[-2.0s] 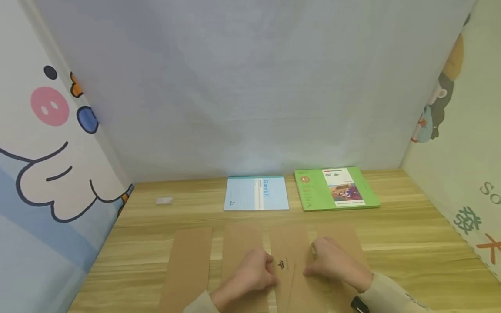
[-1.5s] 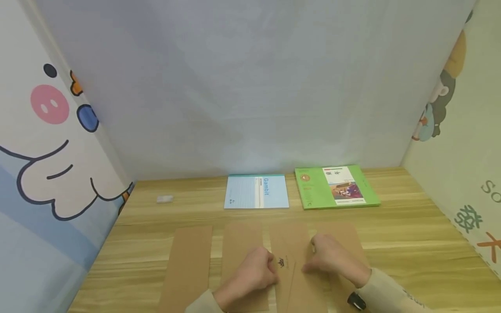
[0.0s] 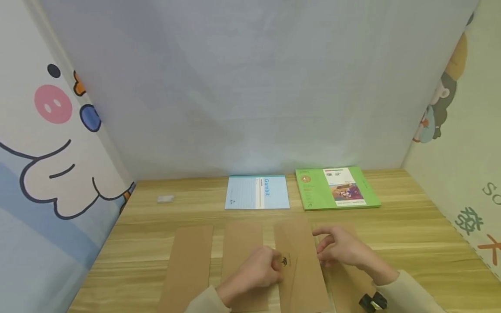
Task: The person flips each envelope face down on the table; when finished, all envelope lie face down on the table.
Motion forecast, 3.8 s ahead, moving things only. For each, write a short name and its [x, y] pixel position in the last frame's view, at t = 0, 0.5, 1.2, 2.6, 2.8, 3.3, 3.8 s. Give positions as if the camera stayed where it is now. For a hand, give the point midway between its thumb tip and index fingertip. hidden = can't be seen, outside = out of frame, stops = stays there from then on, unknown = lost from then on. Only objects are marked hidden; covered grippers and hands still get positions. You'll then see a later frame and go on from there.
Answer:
left hand: [275, 268] [280, 256] [286, 251] [289, 237] [288, 236] [287, 237] [275, 239]
right hand: [307, 239] [305, 242] [296, 252] [290, 250] [289, 249] [290, 249] [294, 254]

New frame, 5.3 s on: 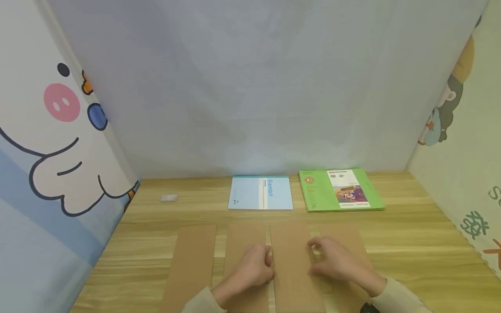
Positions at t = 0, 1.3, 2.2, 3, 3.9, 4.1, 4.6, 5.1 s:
left hand: [266, 264] [308, 267] [317, 262] [318, 261] [317, 260] [317, 259] [327, 255] [338, 253]
right hand: [304, 253] [353, 259] [354, 258] [352, 255] [356, 250] [356, 249] [360, 241] [362, 240]

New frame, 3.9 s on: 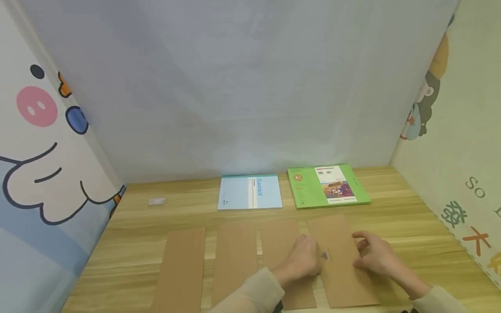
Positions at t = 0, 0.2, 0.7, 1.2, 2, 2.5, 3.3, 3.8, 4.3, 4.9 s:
left hand: [307, 256] [307, 255] [316, 251] [326, 248] [327, 243] [331, 242] [332, 241] [325, 239] [320, 242] [313, 251]
right hand: [344, 245] [345, 243] [347, 235] [349, 234] [334, 239] [331, 245] [332, 242] [334, 243] [336, 246] [338, 250]

